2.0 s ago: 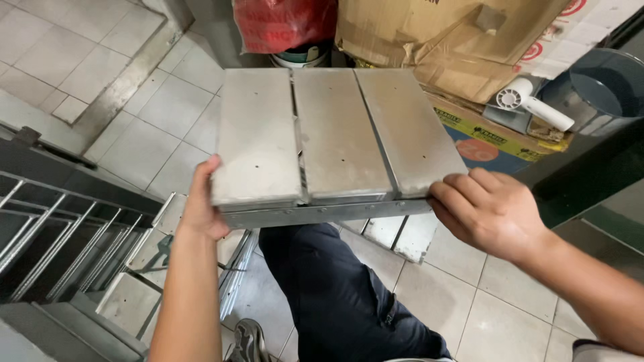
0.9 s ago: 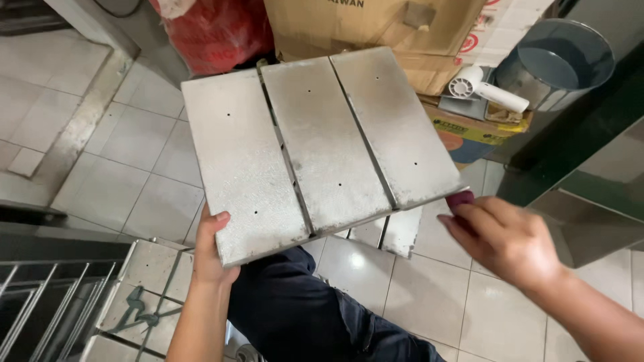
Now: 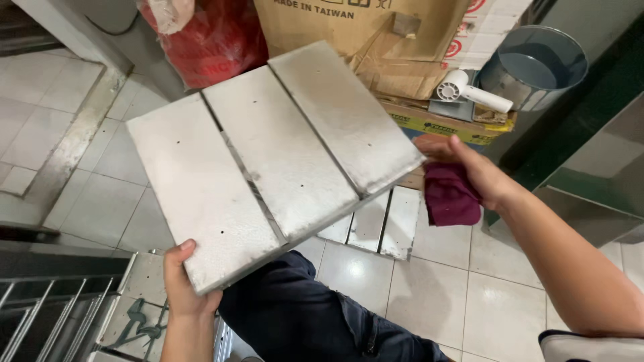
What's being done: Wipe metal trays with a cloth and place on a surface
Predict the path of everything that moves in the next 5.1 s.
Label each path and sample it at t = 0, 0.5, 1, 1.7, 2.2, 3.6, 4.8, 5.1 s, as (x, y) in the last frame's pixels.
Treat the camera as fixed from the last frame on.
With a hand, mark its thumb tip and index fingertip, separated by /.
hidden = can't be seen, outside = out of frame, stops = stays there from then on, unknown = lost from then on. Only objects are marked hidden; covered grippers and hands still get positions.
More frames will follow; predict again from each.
three-section metal tray: (280, 156) (323, 169) (410, 180) (396, 221) (377, 200) (370, 202) (346, 210) (346, 210)
maroon cloth: (451, 195) (469, 207) (538, 249) (471, 269) (430, 253) (388, 249) (378, 239) (325, 194)
left hand: (189, 246)/(204, 220) (222, 246)/(227, 204) (298, 191)/(307, 177) (120, 270)/(111, 252) (168, 298)/(164, 282) (199, 294)/(196, 277) (164, 342)/(164, 321) outside
right hand: (452, 134)/(415, 145) (440, 184)/(411, 177) (506, 215)/(486, 207) (450, 243)/(452, 254) (418, 231)/(422, 237) (361, 248)/(357, 249) (369, 238)/(383, 210) (331, 194)/(324, 180)

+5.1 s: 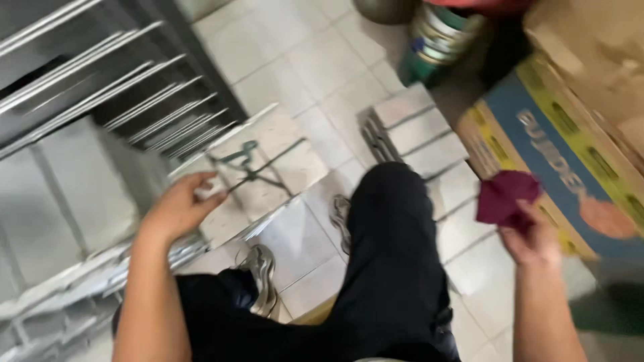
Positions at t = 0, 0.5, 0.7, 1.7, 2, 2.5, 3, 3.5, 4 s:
three-section metal tray: (35, 216) (50, 185) (69, 180) (68, 184) (77, 190) (194, 143) (252, 126) (238, 125) (240, 132)
maroon cloth: (507, 198) (383, 58) (346, 108) (350, 96) (351, 94) (375, 73) (326, 114) (325, 102) (304, 117)
left hand: (225, 195)/(216, 176) (131, 231)/(112, 212) (132, 232)/(116, 220) (118, 230)/(114, 227) (136, 242)/(129, 238) (237, 206)/(246, 209) (291, 193)/(293, 201) (236, 162)/(205, 146) (225, 159)/(191, 137)
right hand: (517, 203)/(519, 185) (387, 68)/(393, 58) (345, 106)/(343, 94) (348, 96)/(345, 87) (342, 87)/(348, 81) (374, 67)/(381, 56) (336, 146)/(324, 113) (331, 139)/(320, 96) (315, 144)/(302, 112)

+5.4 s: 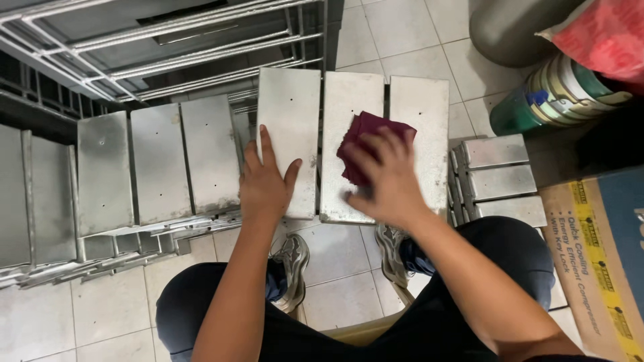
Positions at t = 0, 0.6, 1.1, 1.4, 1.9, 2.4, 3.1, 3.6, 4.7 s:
maroon cloth: (374, 144) (378, 147) (344, 160) (378, 154) (311, 103) (280, 103) (367, 137) (417, 118) (412, 120)
left hand: (300, 162)/(261, 131) (300, 160)/(262, 130) (290, 161)/(254, 136) (292, 160)/(254, 144) (291, 159)/(256, 138) (294, 165)/(258, 134) (301, 173)/(266, 138) stops
right hand: (347, 196)/(345, 149) (304, 215)/(317, 184) (341, 182)/(327, 155) (364, 167)/(371, 148) (287, 128)/(291, 91) (264, 119)/(264, 88) (373, 134)/(370, 120) (494, 94)/(428, 86) (404, 149)/(404, 106)

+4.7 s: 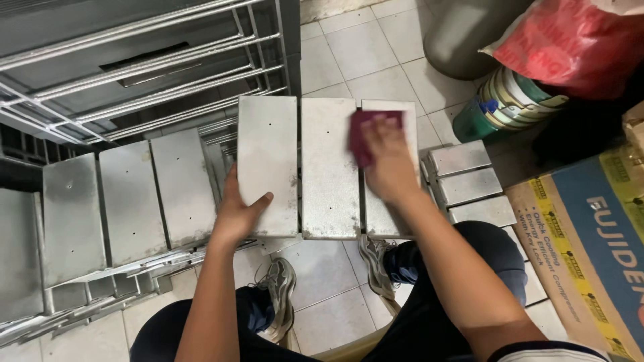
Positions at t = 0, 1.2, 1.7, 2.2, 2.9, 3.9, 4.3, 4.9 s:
three-section metal tray: (330, 168) (329, 164) (328, 164) (329, 163) (329, 161) (323, 151) (327, 131) (320, 139)
maroon cloth: (372, 135) (362, 150) (327, 186) (350, 100) (273, 104) (423, 107) (454, 93) (424, 50)
left hand: (273, 191)/(237, 162) (274, 186)/(238, 158) (274, 185)/(238, 159) (273, 189)/(237, 158) (269, 188)/(234, 160) (266, 187)/(218, 164) (269, 207)/(238, 180) (277, 212)/(221, 171)
right hand: (369, 163)/(364, 123) (355, 169)/(365, 138) (329, 223)/(317, 186) (326, 120)/(337, 89) (265, 132)/(257, 98) (436, 96)/(429, 112) (472, 96)/(442, 108) (445, 55)/(435, 61)

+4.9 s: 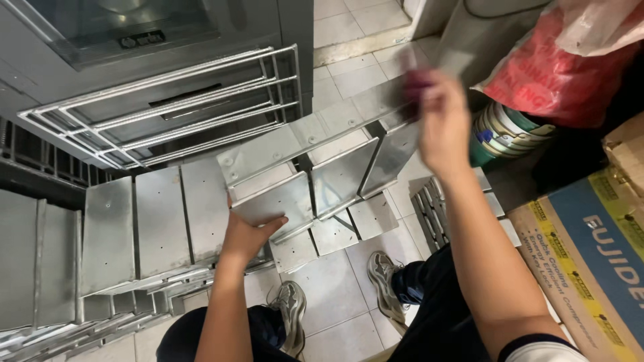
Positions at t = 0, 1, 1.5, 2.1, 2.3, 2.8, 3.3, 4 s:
three-section metal tray: (330, 161) (331, 156) (336, 157) (338, 157) (338, 156) (335, 153) (348, 167) (357, 172)
maroon cloth: (415, 85) (499, 48) (306, 125) (412, 95) (404, 96) (243, 164) (396, 104) (426, 106)
left hand: (292, 224)/(243, 189) (284, 216)/(234, 176) (291, 218)/(236, 176) (290, 216)/(240, 170) (291, 217)/(238, 174) (288, 214)/(247, 182) stops
right hand: (431, 89)/(424, 94) (524, 43)/(528, 29) (308, 148)/(282, 133) (439, 115)/(417, 99) (423, 118)/(404, 96) (283, 181)/(241, 169) (406, 120)/(399, 93) (452, 129)/(437, 94)

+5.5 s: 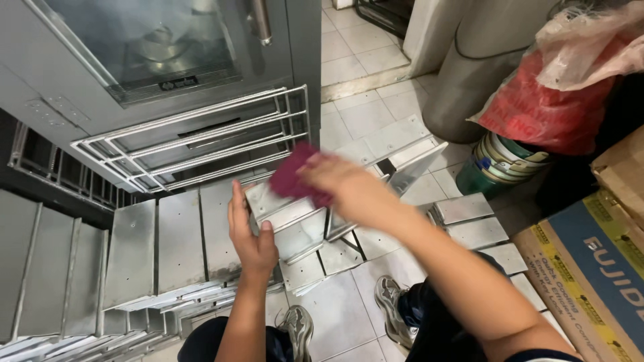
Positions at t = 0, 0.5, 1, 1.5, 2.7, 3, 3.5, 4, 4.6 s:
three-section metal tray: (344, 189) (342, 186) (322, 174) (295, 196) (316, 195) (309, 203) stops
maroon cloth: (298, 175) (439, 151) (444, 173) (376, 279) (369, 233) (353, 230) (344, 207) (331, 209) (336, 227)
left hand: (266, 220)/(235, 182) (256, 209)/(231, 170) (214, 119)/(223, 93) (226, 103)/(253, 102) (319, 218)/(327, 186) (313, 241)/(324, 208) (308, 237)/(315, 199) stops
right hand: (331, 196)/(297, 176) (440, 154)/(431, 136) (441, 171)/(440, 162) (369, 284)/(381, 246) (375, 237)/(375, 210) (364, 208)/(355, 220) (350, 208)/(326, 185) (334, 193)/(323, 198) (338, 217)/(331, 224)

